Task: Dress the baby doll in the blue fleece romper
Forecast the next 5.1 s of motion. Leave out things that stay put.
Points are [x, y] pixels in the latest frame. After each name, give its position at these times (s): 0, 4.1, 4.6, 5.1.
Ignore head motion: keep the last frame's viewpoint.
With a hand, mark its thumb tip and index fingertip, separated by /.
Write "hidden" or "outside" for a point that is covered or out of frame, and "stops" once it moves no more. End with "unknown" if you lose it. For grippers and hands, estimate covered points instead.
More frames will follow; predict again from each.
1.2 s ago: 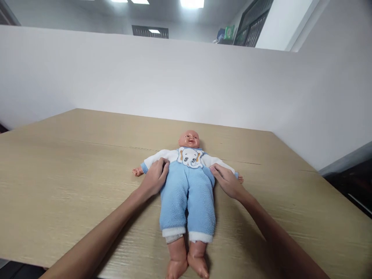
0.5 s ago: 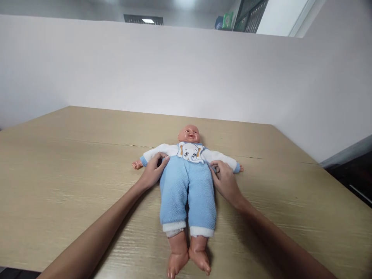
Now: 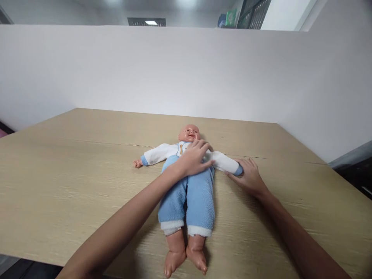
baby doll in blue fleece romper: [189, 174] hidden hidden [175, 167]
right hand: [226, 172]/[231, 162] [186, 168]/[187, 165] [215, 180]/[227, 189] [216, 186]/[226, 190]

